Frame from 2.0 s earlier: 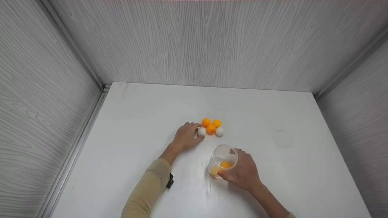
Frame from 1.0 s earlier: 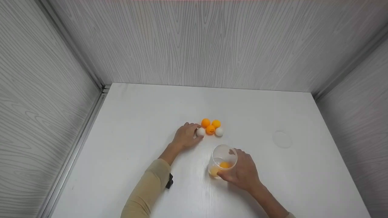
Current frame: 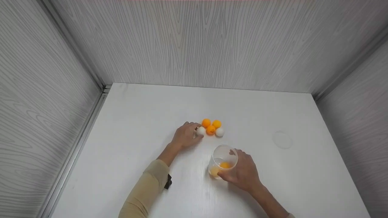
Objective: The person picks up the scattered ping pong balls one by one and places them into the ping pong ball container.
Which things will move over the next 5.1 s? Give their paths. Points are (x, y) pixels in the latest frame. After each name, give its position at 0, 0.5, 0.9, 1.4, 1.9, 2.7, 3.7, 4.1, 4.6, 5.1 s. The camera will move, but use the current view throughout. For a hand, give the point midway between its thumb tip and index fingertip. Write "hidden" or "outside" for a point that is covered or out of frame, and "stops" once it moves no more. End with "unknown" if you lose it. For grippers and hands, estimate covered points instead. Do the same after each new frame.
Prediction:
white ping pong ball: (201, 131) (202, 130) (202, 128) (204, 130) (205, 132) (209, 136) (219, 145) (223, 149) (226, 154) (227, 158)
left hand: (199, 128) (200, 127) (201, 126) (202, 129) (204, 130) (207, 134) (217, 143) (221, 147) (225, 151) (225, 153)

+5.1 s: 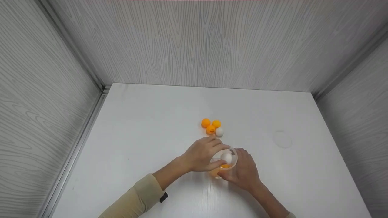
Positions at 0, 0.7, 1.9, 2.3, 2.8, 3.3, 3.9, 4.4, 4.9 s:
left hand: (225, 153) (224, 150) (215, 135) (212, 132) (209, 128) (206, 126) (205, 124) stops

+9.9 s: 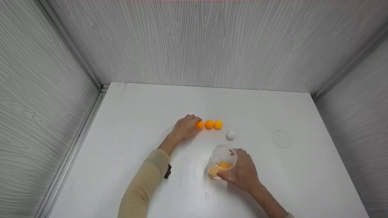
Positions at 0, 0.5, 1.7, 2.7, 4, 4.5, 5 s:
orange ping pong ball: (200, 125) (200, 124) (206, 129) (213, 137) (223, 153) (222, 166) (222, 166)
left hand: (198, 122) (198, 121) (205, 128) (212, 135) (220, 151) stops

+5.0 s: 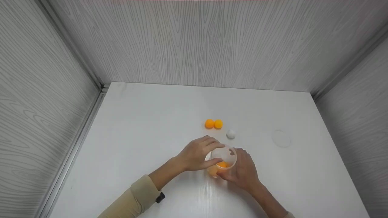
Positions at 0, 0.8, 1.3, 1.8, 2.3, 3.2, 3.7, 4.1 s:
left hand: (221, 150) (215, 144) (211, 137) (208, 131) (204, 126) (200, 122) (201, 121) (203, 121)

